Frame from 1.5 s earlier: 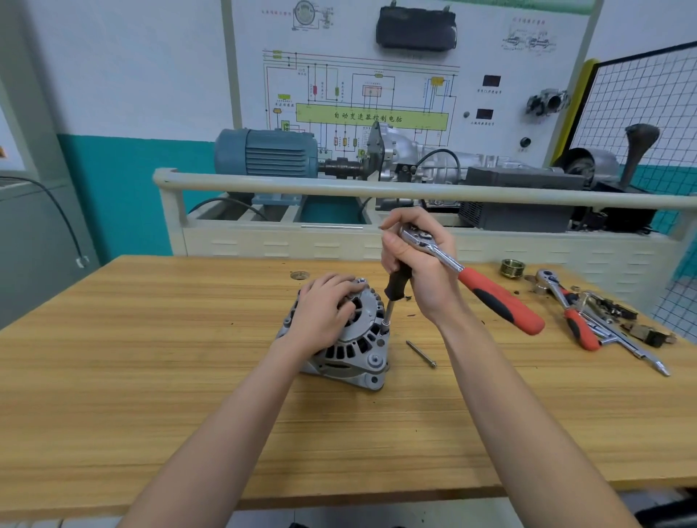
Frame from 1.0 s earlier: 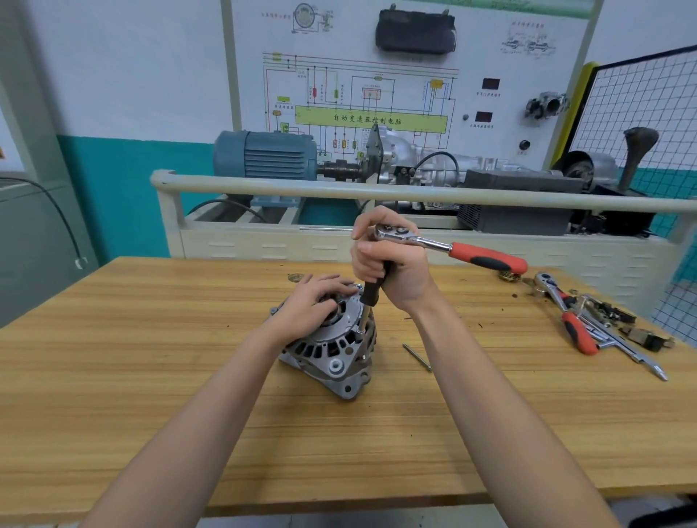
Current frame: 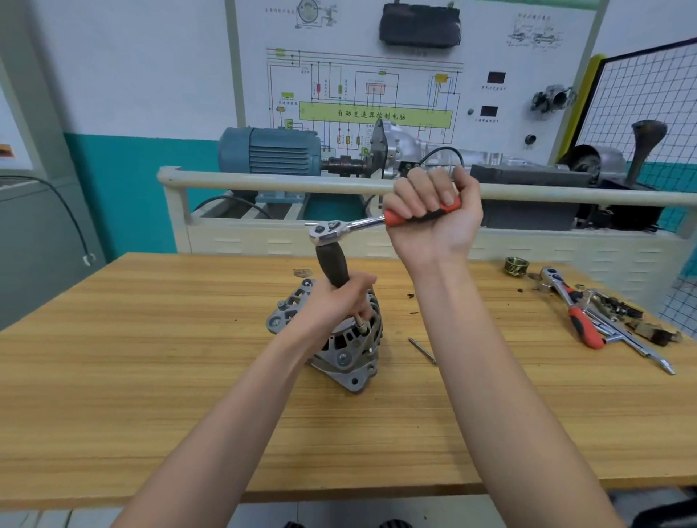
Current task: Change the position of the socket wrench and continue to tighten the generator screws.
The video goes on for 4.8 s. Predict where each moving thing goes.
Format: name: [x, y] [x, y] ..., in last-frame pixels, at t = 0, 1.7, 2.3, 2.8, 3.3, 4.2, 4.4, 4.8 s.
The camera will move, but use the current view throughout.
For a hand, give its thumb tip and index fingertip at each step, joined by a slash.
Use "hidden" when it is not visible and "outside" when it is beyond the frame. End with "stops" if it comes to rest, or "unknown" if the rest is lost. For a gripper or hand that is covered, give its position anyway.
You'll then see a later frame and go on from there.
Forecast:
red-handled ratchet wrench with socket extension: [359, 224] [398, 226] [423, 226] [430, 231] [418, 224] [418, 226] [426, 239] [424, 231]
silver generator (alternator): [334, 341] hidden hidden [349, 335] stops
left hand: [374, 279]/[358, 301] [395, 259]/[375, 274] [414, 256]/[399, 272] [413, 255]/[401, 266] [432, 268]/[410, 276] [424, 271]/[404, 277] [414, 261]/[402, 266] [423, 270]/[405, 277]

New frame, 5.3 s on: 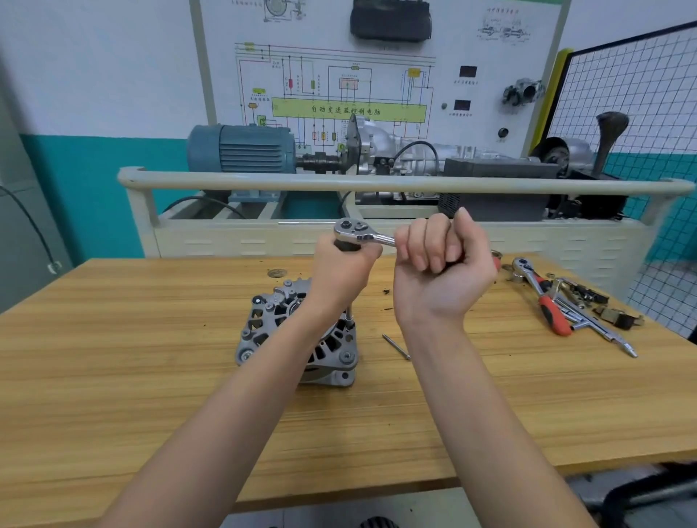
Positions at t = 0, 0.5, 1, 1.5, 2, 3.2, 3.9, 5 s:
left hand: [370, 251]/[357, 258] [387, 268]/[360, 280] [379, 272]/[361, 282] [371, 258]/[360, 261] [385, 267]/[360, 278] [390, 268]/[382, 273] [383, 261]/[365, 274] [382, 260]/[364, 272]
right hand: [443, 211]/[451, 258] [413, 175]/[438, 207] [427, 183]/[448, 221] [452, 211]/[461, 260] [425, 182]/[448, 218] [439, 190]/[459, 229] [447, 198]/[462, 238] [435, 185]/[452, 221]

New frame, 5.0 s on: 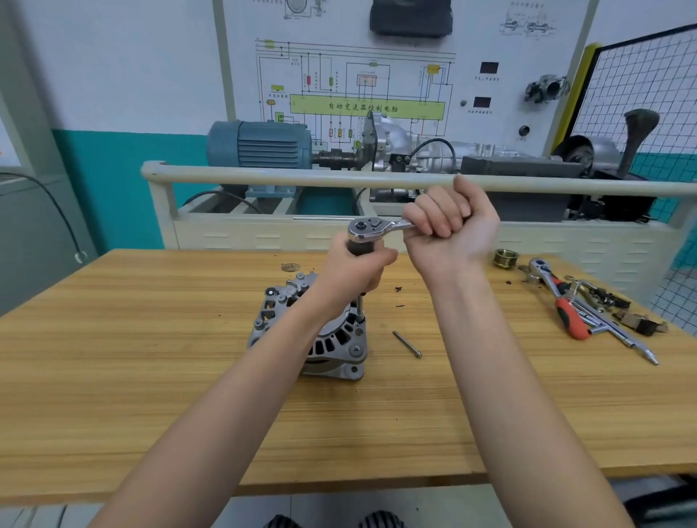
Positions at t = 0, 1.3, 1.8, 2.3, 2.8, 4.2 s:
right hand: [449, 180]/[466, 217] [424, 167]/[450, 197] [461, 202]/[472, 248] [449, 185]/[467, 221] [438, 175]/[463, 209] [436, 193]/[445, 232]

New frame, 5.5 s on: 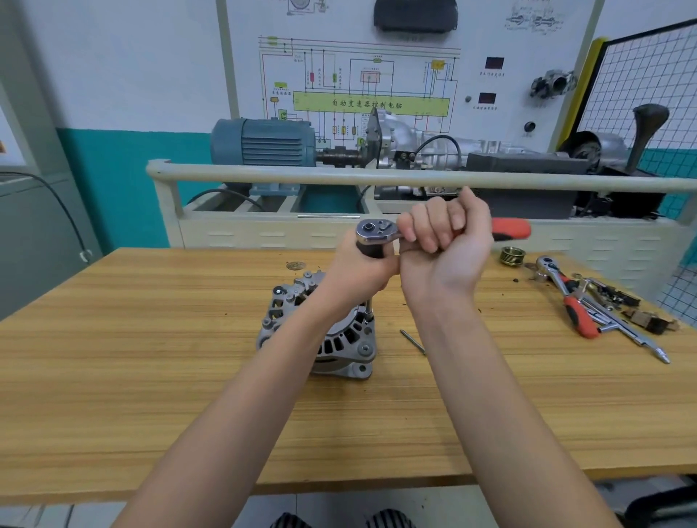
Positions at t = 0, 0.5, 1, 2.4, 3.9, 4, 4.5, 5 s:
left hand: [398, 258]/[386, 261] [402, 278]/[385, 279] [399, 266]/[384, 269] [393, 260]/[381, 261] [391, 250]/[374, 260] [389, 256]/[377, 266] [401, 271]/[381, 277] [413, 275]/[391, 280]
right hand: [448, 188]/[457, 226] [403, 168]/[431, 193] [482, 174]/[476, 210] [472, 197]/[477, 236] [460, 194]/[457, 235] [455, 187]/[459, 226] [450, 174]/[467, 207] [428, 162]/[451, 189]

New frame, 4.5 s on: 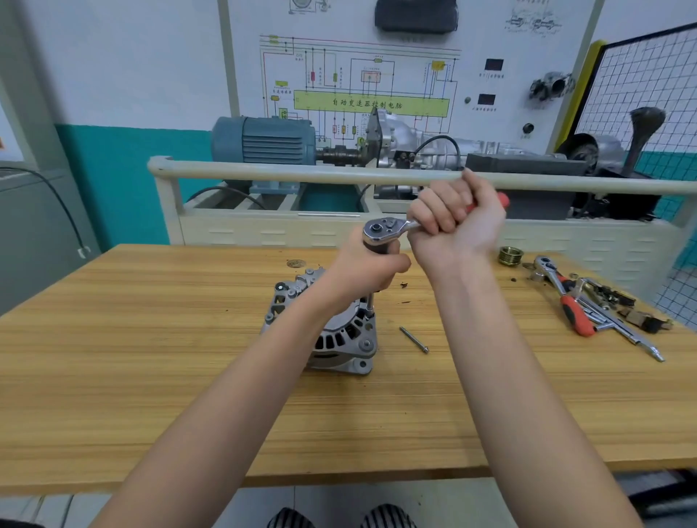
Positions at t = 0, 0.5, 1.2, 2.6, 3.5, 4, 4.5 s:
left hand: [403, 268]/[384, 273] [415, 271]/[393, 276] [417, 267]/[395, 274] [403, 264]/[392, 266] [415, 269]/[389, 273] [398, 251]/[386, 250] [403, 263]/[388, 265]
right hand: [452, 173]/[469, 205] [431, 161]/[453, 187] [444, 167]/[465, 194] [475, 190]/[486, 225] [433, 163]/[455, 189] [472, 189]/[477, 225] [455, 175]/[472, 206]

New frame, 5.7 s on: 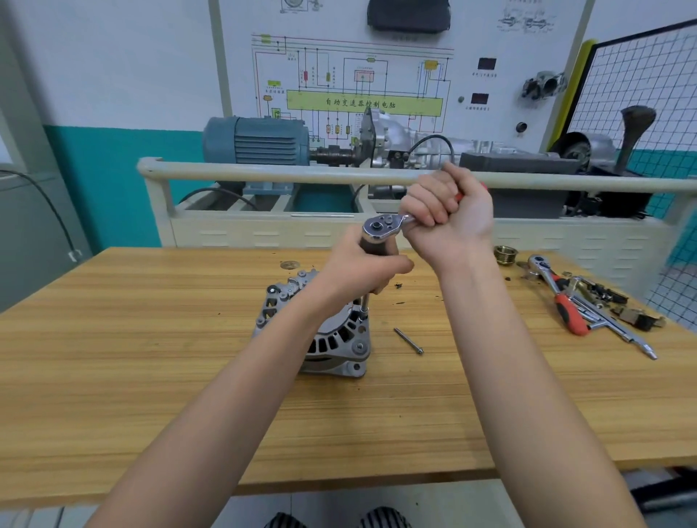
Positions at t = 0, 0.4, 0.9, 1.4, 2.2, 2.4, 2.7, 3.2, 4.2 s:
left hand: [403, 266]/[386, 274] [396, 262]/[380, 263] [419, 276]/[390, 279] [397, 260]/[384, 264] [402, 264]/[385, 269] [416, 267]/[388, 271] [398, 256]/[382, 257] [411, 271]/[383, 274] [401, 262]/[380, 267]
right hand: [437, 167]/[457, 196] [467, 193]/[473, 232] [427, 168]/[450, 193] [465, 188]/[475, 223] [448, 176]/[465, 208] [427, 168]/[450, 193] [468, 194]/[477, 229] [435, 170]/[459, 198] [454, 181]/[467, 213]

